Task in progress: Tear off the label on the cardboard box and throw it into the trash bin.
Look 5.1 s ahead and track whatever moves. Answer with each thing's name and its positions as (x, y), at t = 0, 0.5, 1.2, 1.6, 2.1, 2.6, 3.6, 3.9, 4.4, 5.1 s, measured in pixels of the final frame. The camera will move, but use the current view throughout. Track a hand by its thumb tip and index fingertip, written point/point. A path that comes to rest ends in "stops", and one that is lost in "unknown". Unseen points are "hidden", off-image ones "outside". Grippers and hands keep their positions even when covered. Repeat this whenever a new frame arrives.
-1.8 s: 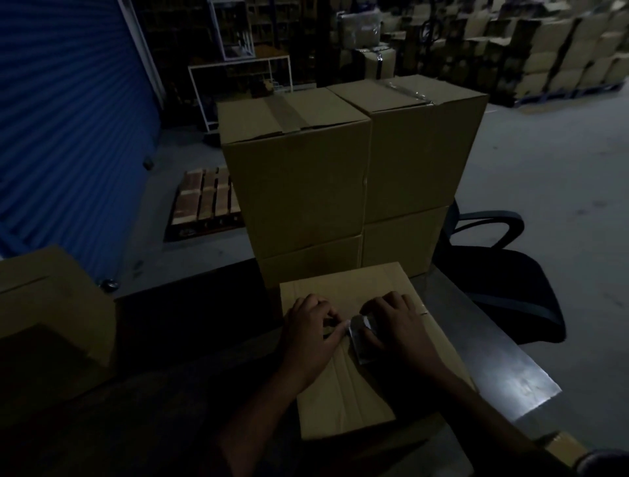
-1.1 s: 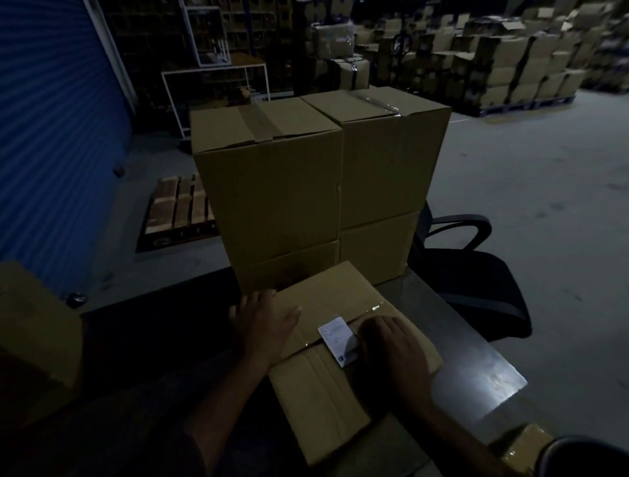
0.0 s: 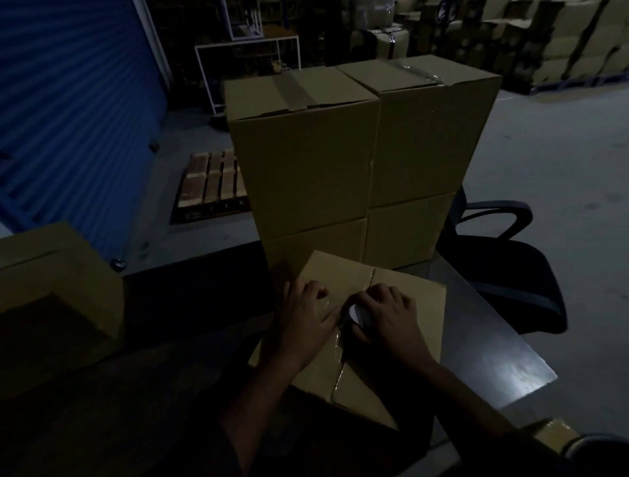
small cardboard box: (354, 350) (354, 351) (368, 373) (368, 373) (367, 372) (367, 372) (372, 361) (368, 360) (368, 362) (363, 363)
white barcode label: (359, 316) (360, 321) (367, 339) (373, 340) (373, 339) (372, 339) (363, 330) stops
left hand: (341, 303)/(327, 291) (342, 301)/(324, 289) (338, 348)/(293, 327) (364, 316)/(339, 297) (366, 319)/(346, 309) (364, 317)/(344, 308) (340, 335)/(309, 327) (363, 300)/(341, 299) (361, 302)/(340, 301) (343, 294)/(320, 263)
right hand: (346, 317)/(351, 301) (360, 319)/(365, 309) (382, 335)/(387, 299) (387, 331)/(396, 329) (388, 333)/(394, 326) (388, 335)/(392, 328) (375, 310)/(374, 307) (368, 307)/(377, 304) (364, 310)/(373, 307) (397, 352)/(398, 331)

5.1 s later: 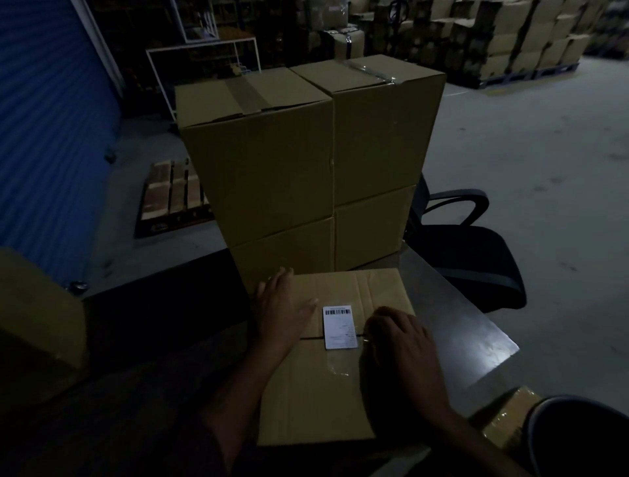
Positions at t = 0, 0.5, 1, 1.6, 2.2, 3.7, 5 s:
small cardboard box: (339, 359) (349, 359) (348, 358) (348, 360) (348, 359) (346, 362) (349, 351)
white barcode label: (339, 327) (339, 327) (326, 324) (330, 327) (336, 332) (329, 338) (335, 344)
left hand: (315, 293)/(290, 265) (298, 321)/(250, 318) (315, 309)/(303, 304) (314, 309)/(302, 302) (307, 306)/(289, 296) (341, 338)/(325, 325) (323, 306)/(324, 311)
right hand: (370, 344)/(370, 324) (343, 306)/(334, 299) (322, 323)/(334, 311) (328, 328)/(341, 316) (358, 357)/(364, 335) (340, 322)/(340, 309) (348, 322)/(350, 319)

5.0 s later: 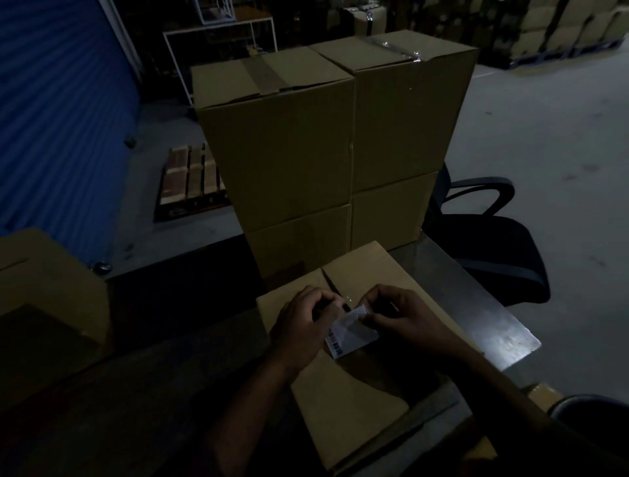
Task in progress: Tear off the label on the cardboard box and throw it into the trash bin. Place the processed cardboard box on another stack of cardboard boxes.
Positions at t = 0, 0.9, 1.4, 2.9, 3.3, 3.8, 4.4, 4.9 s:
small cardboard box: (362, 354) (362, 354) (362, 354) (360, 350) (272, 355) (172, 298) (174, 274) (193, 249)
white barcode label: (351, 332) (480, 320) outside hidden hidden hidden hidden hidden
left hand: (339, 294)/(340, 299) (422, 277)/(420, 285) outside/(623, 432) (346, 331)/(329, 312) (221, 363)/(177, 352) (132, 307)/(110, 293) (149, 302)/(151, 286) (161, 271)/(163, 266)
right hand: (364, 311)/(366, 309) (514, 320)/(508, 312) outside (412, 314)/(417, 283) (328, 324)/(332, 293) (208, 282)/(215, 263) (207, 306)/(202, 276) (214, 281)/(213, 247)

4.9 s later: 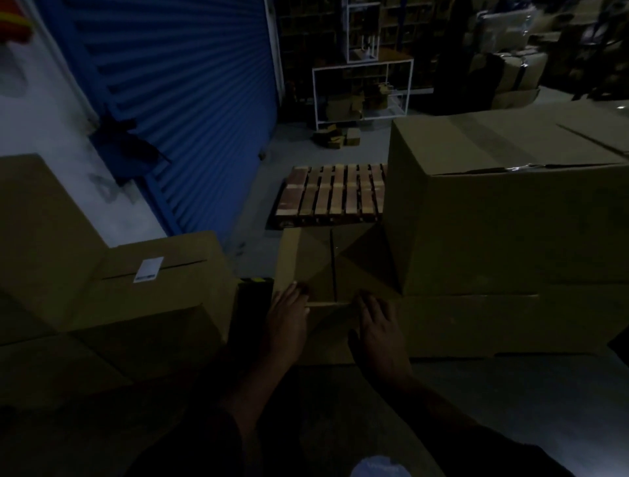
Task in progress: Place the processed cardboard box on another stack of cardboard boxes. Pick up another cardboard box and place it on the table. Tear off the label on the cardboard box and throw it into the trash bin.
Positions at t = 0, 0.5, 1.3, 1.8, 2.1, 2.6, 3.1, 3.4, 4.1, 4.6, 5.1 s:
small cardboard box: (155, 300) (155, 300) (183, 302) (185, 355) (213, 432) outside outside outside stops
white barcode label: (148, 269) (148, 269) (148, 269) (148, 269) (148, 269) (148, 269) (148, 269) (426, 433) (425, 463) (421, 465) outside
left hand: (304, 305)/(304, 298) (213, 311)/(202, 300) (116, 323)/(96, 324) (101, 365)/(88, 373) (128, 429)/(109, 432) outside (407, 442)/(388, 400) (425, 441)/(412, 420) (412, 445)/(407, 421) (399, 432)/(400, 408) (409, 433)/(400, 411)
right hand: (358, 336)/(366, 300) (241, 334)/(244, 308) (192, 303)/(204, 283) (188, 369)/(214, 344) (234, 472)/(267, 435) outside outside/(471, 468) (430, 461)/(442, 443) (424, 458)/(431, 439) (411, 451)/(413, 425) (421, 470)/(427, 451)

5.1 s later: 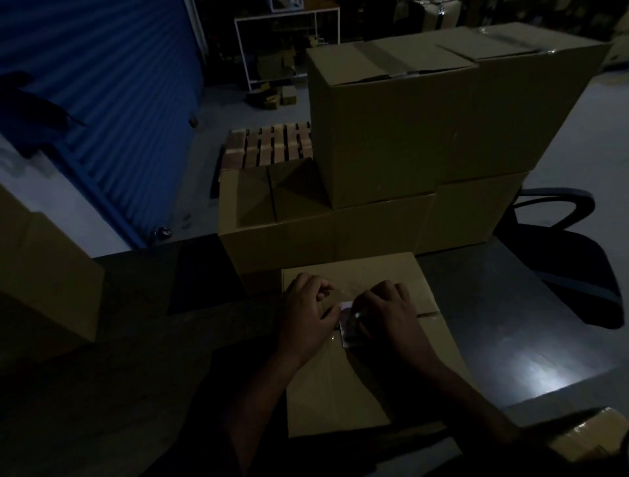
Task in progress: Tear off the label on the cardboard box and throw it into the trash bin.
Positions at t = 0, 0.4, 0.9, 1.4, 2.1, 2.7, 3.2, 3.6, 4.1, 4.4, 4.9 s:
small cardboard box: (368, 344) (368, 344) (369, 342) (387, 340) (393, 341) (394, 338) (380, 350) stops
white barcode label: (353, 324) (355, 318) (355, 318) (355, 318) (386, 322) (386, 322) (386, 322) (388, 329) stops
left hand: (341, 300)/(333, 287) (340, 296)/(328, 278) (335, 280)/(299, 262) (356, 326)/(314, 295) (379, 304)/(368, 291) (370, 280)/(352, 249) (349, 295)/(305, 284) (388, 304)/(370, 296) (384, 303)/(368, 302) (381, 301)/(366, 303) (378, 300)/(366, 302)
right hand: (350, 319)/(354, 307) (365, 336)/(370, 323) (389, 345)/(390, 312) (408, 316)/(411, 295) (398, 327)/(411, 315) (408, 355)/(419, 337) (420, 311)/(417, 300) (403, 320)/(409, 318) (399, 327)/(406, 316) (393, 327)/(400, 310) (390, 318)/(392, 309)

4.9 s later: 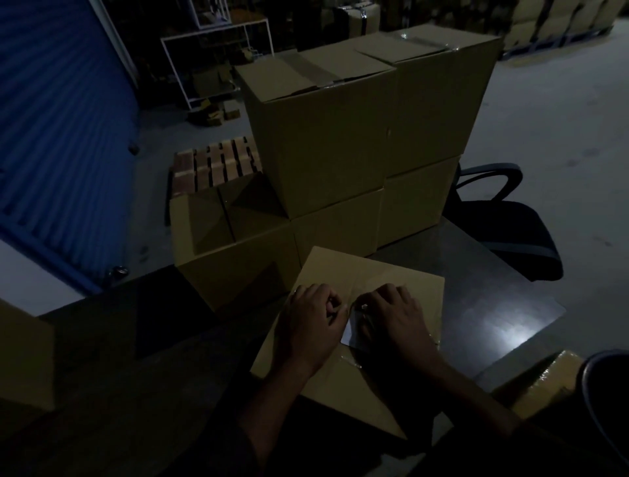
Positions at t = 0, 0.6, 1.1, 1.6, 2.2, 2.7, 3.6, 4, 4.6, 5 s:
white barcode label: (357, 328) (359, 327) (362, 321) (362, 321) (357, 312) stops
left hand: (345, 300)/(334, 305) (344, 299)/(333, 304) (328, 292)/(304, 275) (325, 323)/(285, 303) (342, 302)/(332, 291) (340, 303)/(331, 294) (337, 301)/(330, 293) (333, 303)/(331, 291) (332, 304)/(332, 292) (338, 301)/(331, 292)
right hand: (359, 315)/(359, 306) (374, 316)/(384, 315) (391, 326)/(399, 314) (371, 286)/(363, 280) (357, 313)/(370, 301) (358, 313)/(367, 297) (352, 304)/(356, 293) (339, 310)/(341, 294) (341, 307)/(343, 296) (344, 305)/(349, 297)

